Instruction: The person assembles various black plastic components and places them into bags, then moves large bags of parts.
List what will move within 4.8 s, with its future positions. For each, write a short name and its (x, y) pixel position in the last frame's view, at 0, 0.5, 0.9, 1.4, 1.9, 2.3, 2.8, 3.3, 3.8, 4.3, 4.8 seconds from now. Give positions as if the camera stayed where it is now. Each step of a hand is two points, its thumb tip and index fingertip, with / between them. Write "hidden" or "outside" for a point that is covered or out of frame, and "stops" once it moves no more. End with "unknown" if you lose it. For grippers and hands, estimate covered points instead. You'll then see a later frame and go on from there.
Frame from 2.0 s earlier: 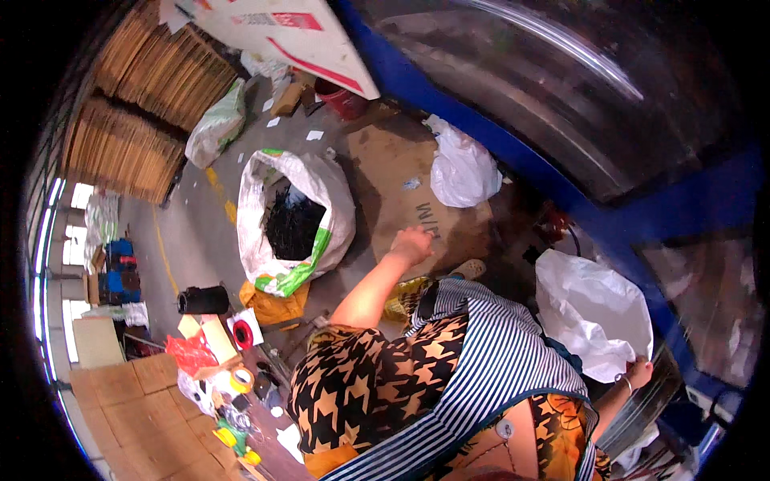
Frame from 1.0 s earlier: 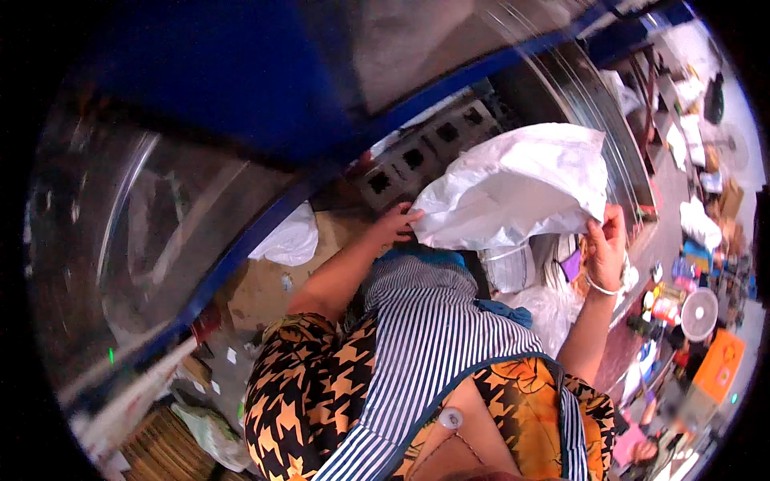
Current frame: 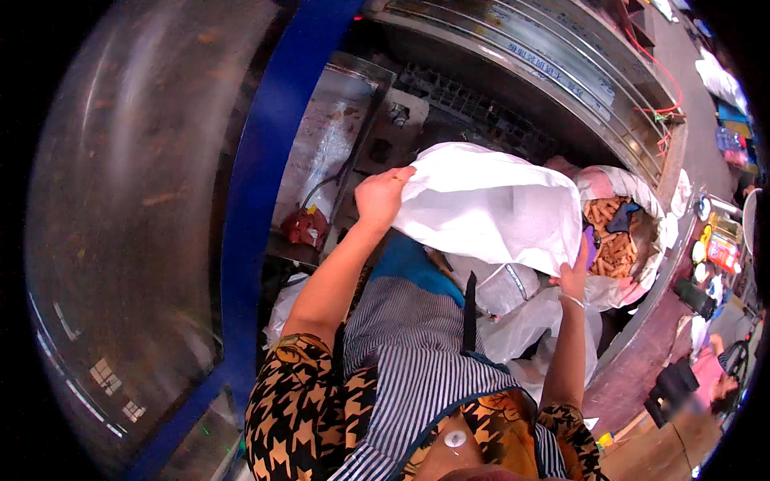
white woven sack: (491, 207) (500, 202) (498, 177) (527, 162) (409, 89) stops
left hand: (402, 181)/(411, 172) (437, 126)/(430, 106) (422, 111)/(407, 111) (419, 160)/(415, 147) (424, 165)/(425, 158) (482, 247)/(478, 216) (502, 243)/(506, 212) (506, 205)/(505, 190) (481, 188)/(480, 175) (408, 153)/(401, 140) (381, 141)/(378, 132)
right hand: (565, 265)/(578, 239) (575, 276)/(573, 275) (573, 258)/(573, 257) (571, 227)/(567, 228) (512, 196)/(512, 187) (460, 132)/(454, 126) (412, 83)/(408, 79) (403, 78)/(402, 75) (397, 76)/(398, 77) (396, 78)/(397, 77) (384, 66)/(385, 63)

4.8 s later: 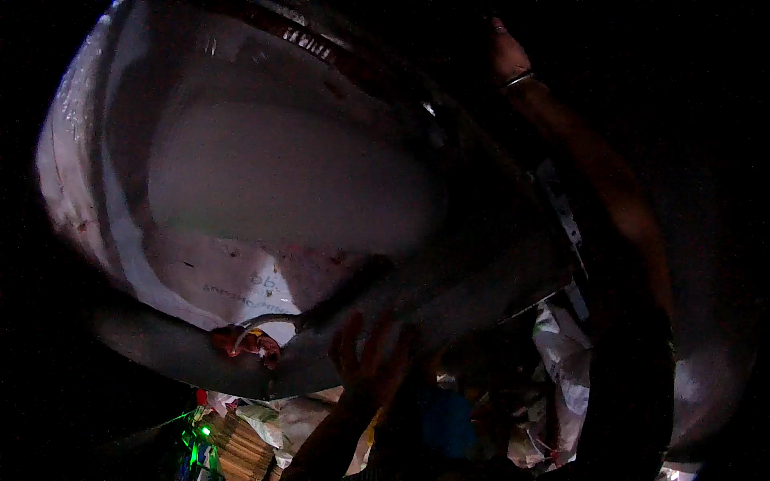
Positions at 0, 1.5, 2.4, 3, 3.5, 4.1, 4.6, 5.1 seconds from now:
translucent plastic cup: (295, 178) (295, 178) (295, 178) (295, 178) (313, 130) (240, 338) (297, 391) (334, 361)
small dark plastic scrap: hidden hidden hidden (736, 337) (737, 309) (596, 452) outside hidden
left hand: (405, 343)/(407, 329) (408, 339)/(411, 324) (393, 291)/(400, 278) (376, 316)/(366, 292) (197, 112)/(199, 101) (218, 407)/(219, 389) (257, 440)/(256, 434) (313, 405)/(313, 394)
right hand: (481, 42)/(485, 34) (499, 44)/(498, 45) (611, 398)/(613, 382) (732, 345)/(736, 335) (729, 316)/(734, 305) unknown

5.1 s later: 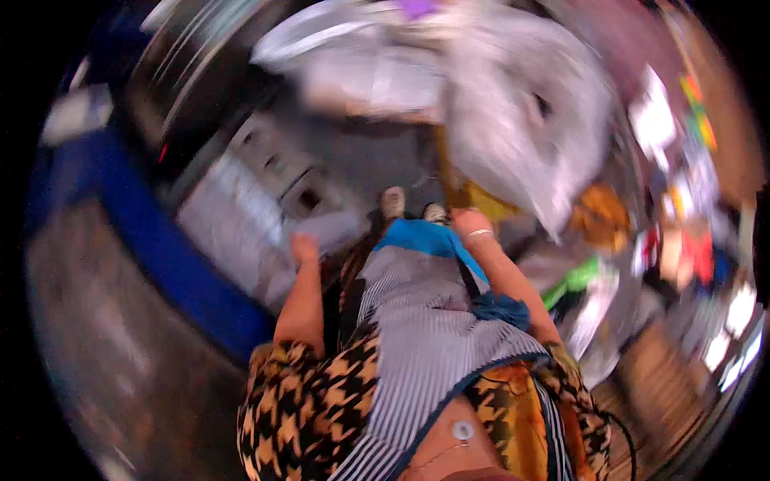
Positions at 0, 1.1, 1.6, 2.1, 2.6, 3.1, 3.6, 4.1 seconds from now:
translucent plastic cup: (330, 230) (534, 279) (565, 299) stops
left hand: (308, 242)/(304, 240) (564, 284)/(562, 283) (478, 261)/(470, 253) (369, 301)/(355, 301) (369, 315)/(359, 317) (378, 336)/(371, 334) (381, 331)/(374, 328) (372, 332)/(371, 332)
right hand: (457, 218)/(456, 215) (531, 343)/(529, 343) (524, 333)/(523, 332) (564, 309)/(562, 309) (571, 295)/(560, 302) (573, 294)/(566, 298) (581, 310)/(580, 309) (545, 288)/(551, 278)

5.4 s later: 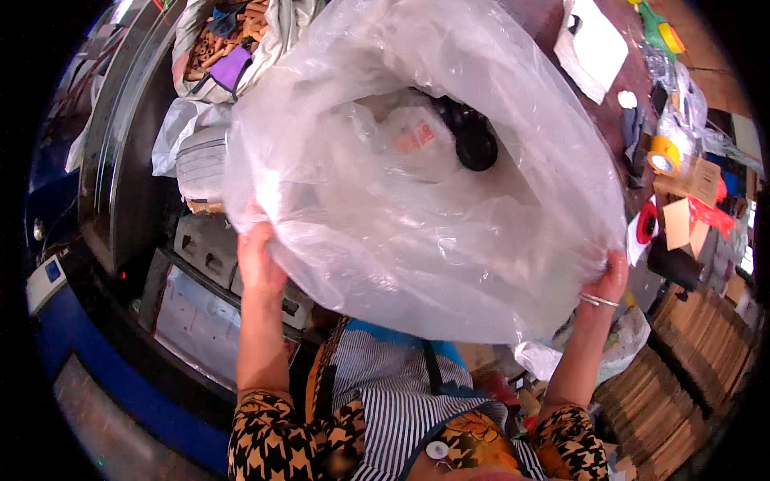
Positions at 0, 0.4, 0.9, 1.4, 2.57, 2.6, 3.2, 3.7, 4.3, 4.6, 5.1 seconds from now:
large clear plastic bag: (427, 180) (511, 455) outside (473, 303) (455, 231) (460, 233) (469, 255) (476, 244) stops
bunch of black plastic lids: hidden hidden hidden hidden hidden hidden hidden (418, 209) (448, 227) stops
left hand: (269, 226)/(265, 193) (145, 312)/(157, 269) (144, 319)/(147, 266) (224, 312)/(220, 266) (365, 67)/(375, 33) (370, 72)/(380, 39) (386, 275)/(396, 267) (393, 193)/(389, 198) (435, 227)/(417, 225) (427, 218)/(415, 217) (424, 237)/(411, 226)
right hand: (610, 251)/(608, 231) (695, 338)/(697, 314) (676, 353)/(677, 331) (616, 278)/(619, 266) (515, 232)/(522, 211) (516, 233)/(523, 213) (451, 275)/(445, 271) (416, 225)/(436, 200) (440, 240)/(464, 215) (444, 248)/(465, 214) (449, 238)/(467, 214)

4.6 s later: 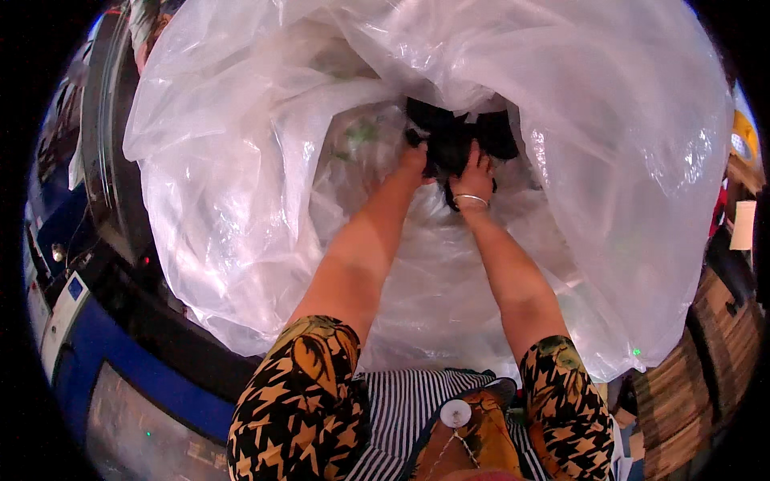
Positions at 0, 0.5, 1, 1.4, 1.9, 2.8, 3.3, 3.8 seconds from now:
black round plastic lid: (419, 147) (411, 150) (308, 85) (181, 1) outside hidden hidden hidden
bunch of black plastic lids: (450, 154) (450, 151) (422, 131) outside outside hidden hidden hidden
bunch of black plastic lids: (496, 135) (496, 135) (496, 135) (496, 135) (496, 135) (452, 133) (455, 153) (439, 157)
left hand: (430, 143)/(419, 143) (420, 165)/(407, 154) (276, 135)/(285, 99) outside outside (407, 123)/(396, 118) (403, 105)/(396, 97) (410, 102)/(396, 88)
right hand: (451, 178)/(473, 139) (453, 167)/(474, 138) (455, 158)/(451, 123) (482, 51)/(462, 19) outside (454, 127)/(474, 124) (462, 149)/(480, 148) (447, 165)/(457, 150)

